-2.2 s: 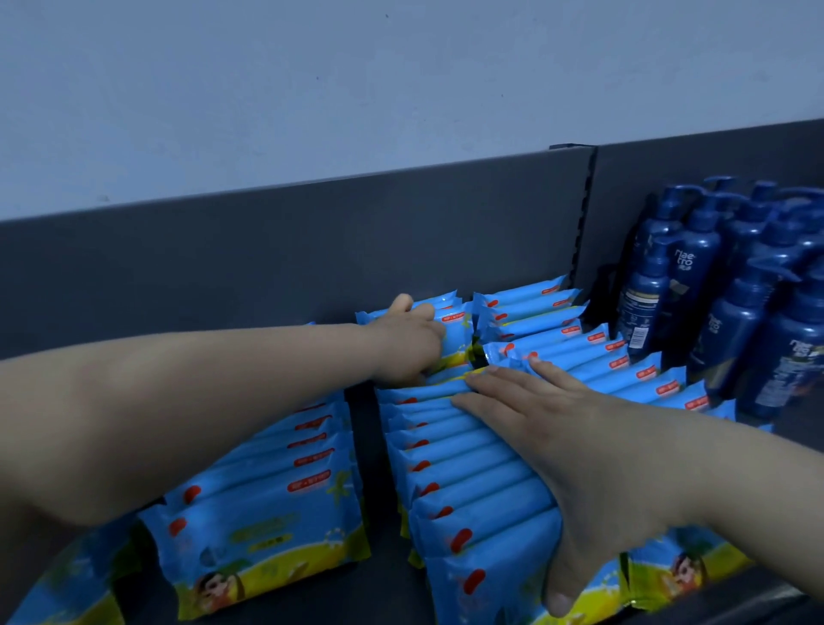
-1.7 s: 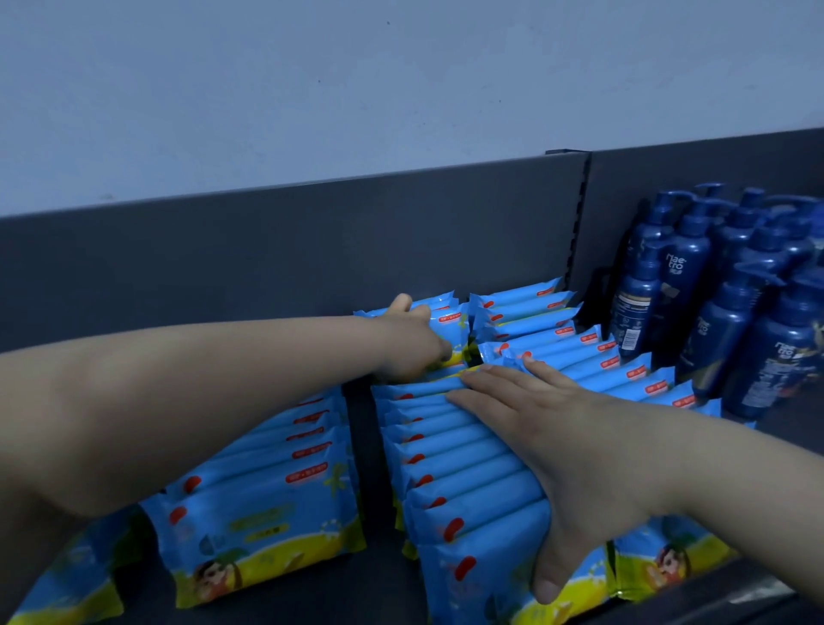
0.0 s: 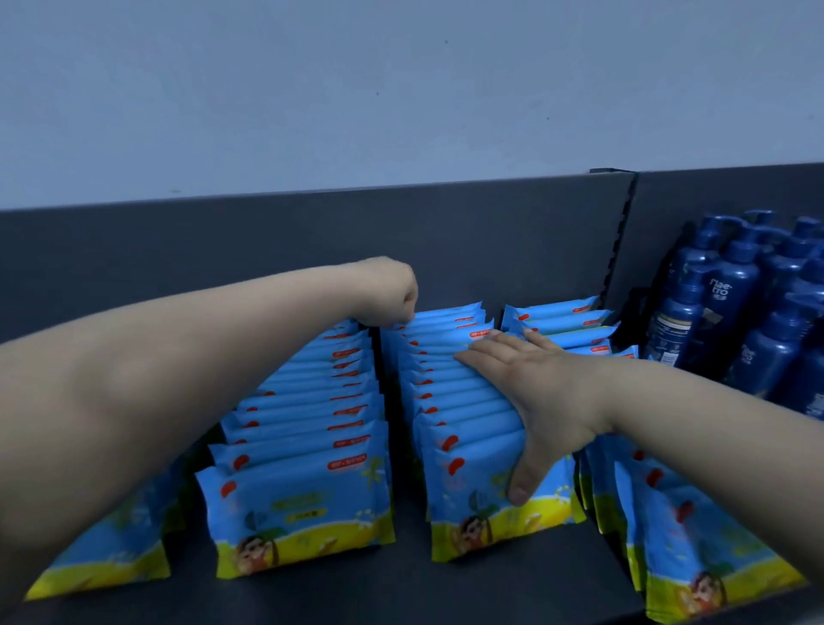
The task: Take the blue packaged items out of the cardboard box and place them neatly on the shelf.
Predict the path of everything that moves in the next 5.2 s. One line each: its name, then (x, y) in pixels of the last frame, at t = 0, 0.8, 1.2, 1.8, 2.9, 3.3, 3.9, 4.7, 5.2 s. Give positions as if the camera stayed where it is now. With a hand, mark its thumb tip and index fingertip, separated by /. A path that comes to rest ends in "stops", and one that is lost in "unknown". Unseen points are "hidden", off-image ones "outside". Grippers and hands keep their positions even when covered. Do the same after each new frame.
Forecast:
row of blue wipe packs: (470, 419) (471, 410) (479, 417) (475, 404) (484, 412) (491, 415) stops
row of blue wipe packs: (644, 451) (644, 451) (644, 451) (644, 451) (644, 451) (646, 435) (654, 436) (640, 429) (630, 429)
blue and yellow wipe pack: (502, 490) (500, 483) (505, 489) (496, 467) (499, 474) (495, 480) stops
left hand: (410, 308)/(397, 324) (405, 309)/(410, 317) (467, 341)/(420, 311) (479, 482)/(484, 365) (556, 499)/(523, 345) (745, 549)/(656, 459) (753, 556)/(649, 439) (607, 365)/(598, 356) (591, 368)/(600, 366)
right hand: (503, 497)/(451, 343) (505, 493)/(450, 335) (527, 508)/(472, 343) (542, 480)/(488, 323) (627, 432)/(562, 301) (783, 554)/(743, 475) (776, 573)/(709, 424) (767, 553)/(662, 383) (758, 549)/(644, 374)

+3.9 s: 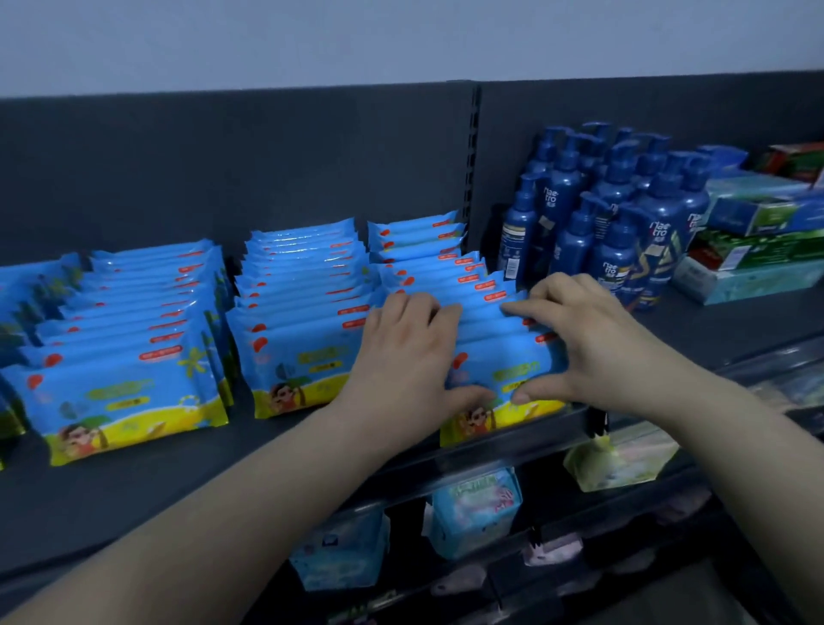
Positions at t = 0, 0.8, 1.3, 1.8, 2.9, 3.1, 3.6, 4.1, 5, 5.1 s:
row of blue wipe packs: (470, 322) (466, 320) (463, 322) (470, 325) (460, 342) stops
left hand: (496, 393)/(449, 319) (410, 257)/(421, 255) (417, 266)/(429, 266) (432, 262)/(433, 277) (418, 275)/(416, 265) (436, 271)/(424, 262) (420, 254)/(450, 272) (412, 261)/(421, 268) (432, 264)/(431, 258) (430, 259)/(439, 241)
right hand: (508, 402)/(499, 303) (516, 393)/(462, 272) (508, 390)/(450, 265) (512, 394)/(451, 272) (515, 397)/(447, 270) (515, 394)/(447, 269) (513, 379)/(444, 274) stops

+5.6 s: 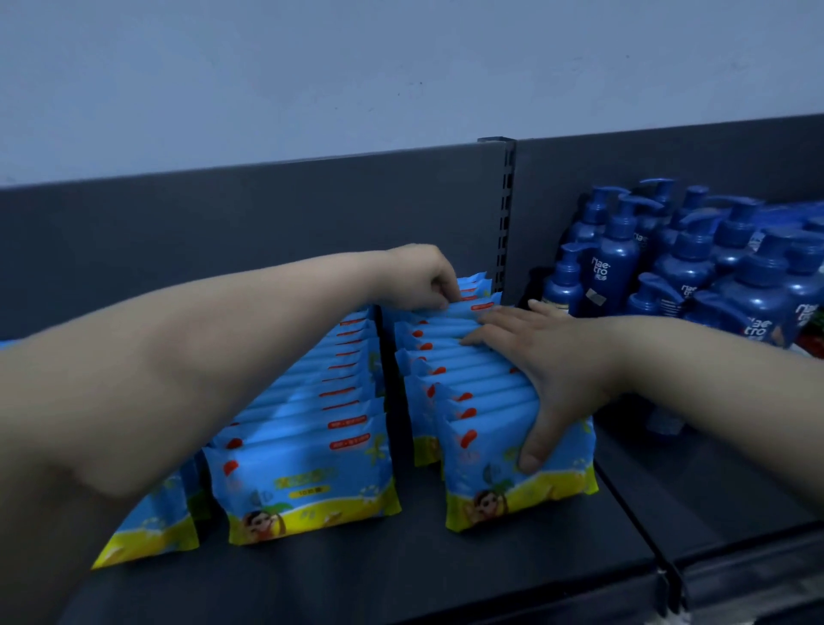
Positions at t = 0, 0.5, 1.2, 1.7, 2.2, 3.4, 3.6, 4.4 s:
left hand: (445, 301)/(457, 298) (416, 290)/(399, 260) (520, 447)/(379, 365) (520, 457)/(410, 364) (542, 458)/(396, 352) (411, 287)/(429, 300) (416, 289)/(429, 304) (460, 521)/(450, 385)
right hand: (519, 469)/(456, 335) (512, 481)/(503, 305) (524, 471)/(516, 360) (523, 478)/(514, 346) (536, 474)/(561, 324) (527, 281)/(481, 317) (532, 274)/(487, 304) (532, 466)/(555, 329)

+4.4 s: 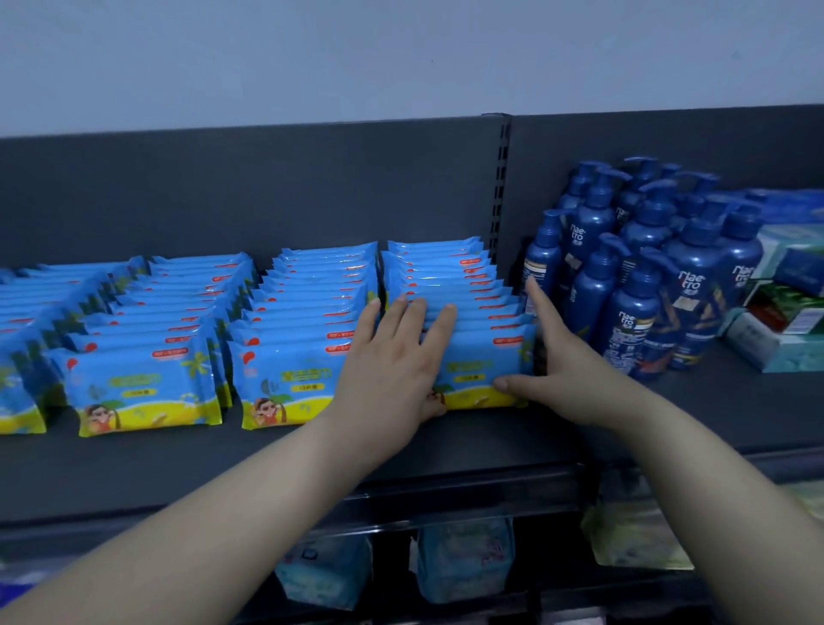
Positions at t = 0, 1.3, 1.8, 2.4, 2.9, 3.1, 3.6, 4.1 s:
blue and yellow wipe pack: (300, 381) (300, 381) (300, 381) (300, 381) (318, 434) (326, 426) (325, 402) (321, 371)
left hand: (430, 427)/(431, 317) (442, 401)/(425, 319) (404, 389)/(381, 320) (305, 475)/(304, 391) (287, 458)/(280, 400) (279, 440)/(253, 392) (259, 429)/(238, 345) (257, 393)/(240, 332)
right hand: (492, 385)/(524, 277) (491, 337)/(511, 260) (513, 376)/(533, 297) (360, 470)/(396, 377) (394, 560)/(432, 454) (334, 478)/(369, 400) (337, 411)/(372, 335) (333, 384)/(354, 317)

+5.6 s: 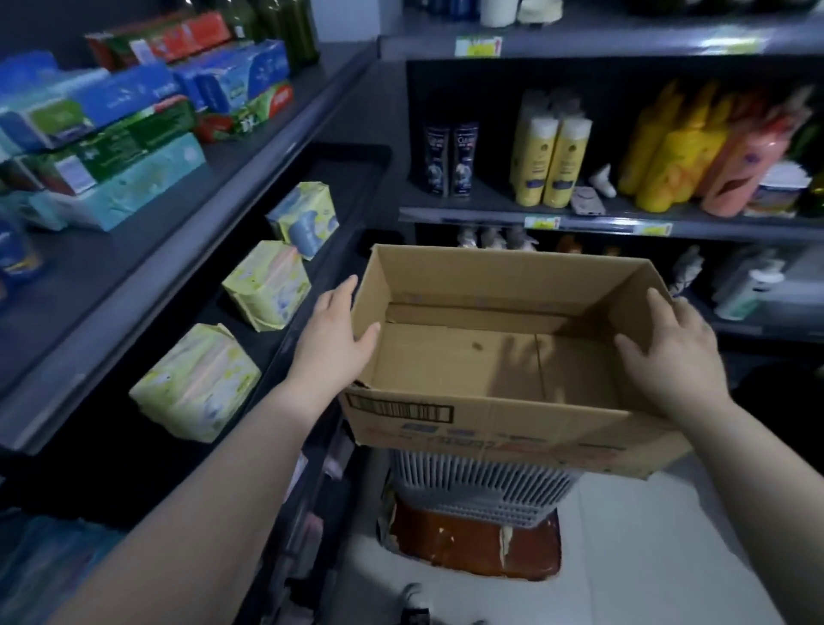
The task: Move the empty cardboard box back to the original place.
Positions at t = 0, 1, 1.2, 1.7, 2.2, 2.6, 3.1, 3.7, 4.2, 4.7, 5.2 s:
open cardboard box: (509, 361) (660, 395) (797, 468) outside hidden hidden hidden hidden hidden hidden hidden
left hand: (376, 319)/(350, 270) (503, 310)/(507, 265) (610, 343)/(618, 291) outside outside unknown
right hand: (619, 338)/(656, 293) outside outside unknown

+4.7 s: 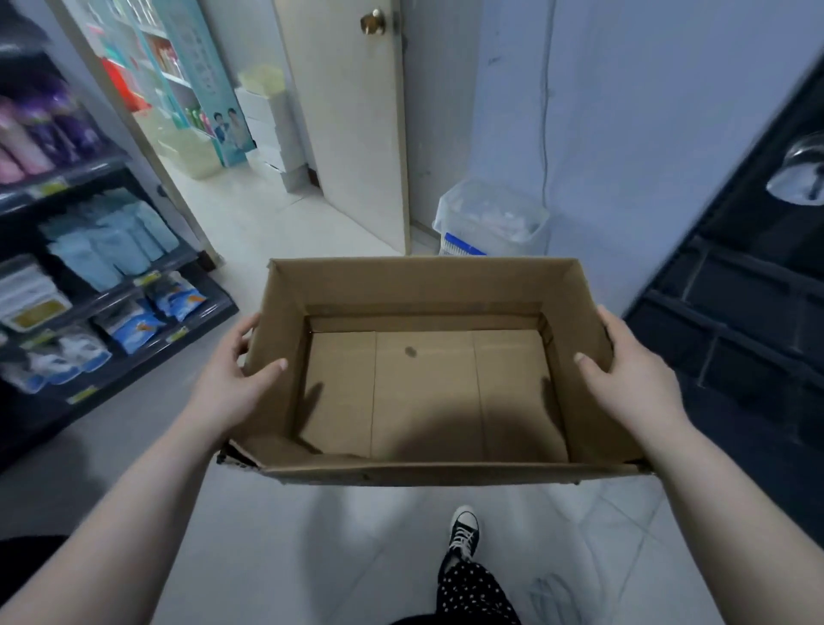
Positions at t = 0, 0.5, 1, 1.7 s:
open cardboard box: (431, 371) (484, 238) (476, 180) (494, 159)
left hand: (284, 358)/(261, 309) (372, 216)/(362, 182) (400, 156)/(398, 134) (440, 138)/(437, 129)
right hand: (576, 353)/(595, 300) (596, 233)/(615, 200) (562, 186)/(580, 163) (551, 175)/(577, 161)

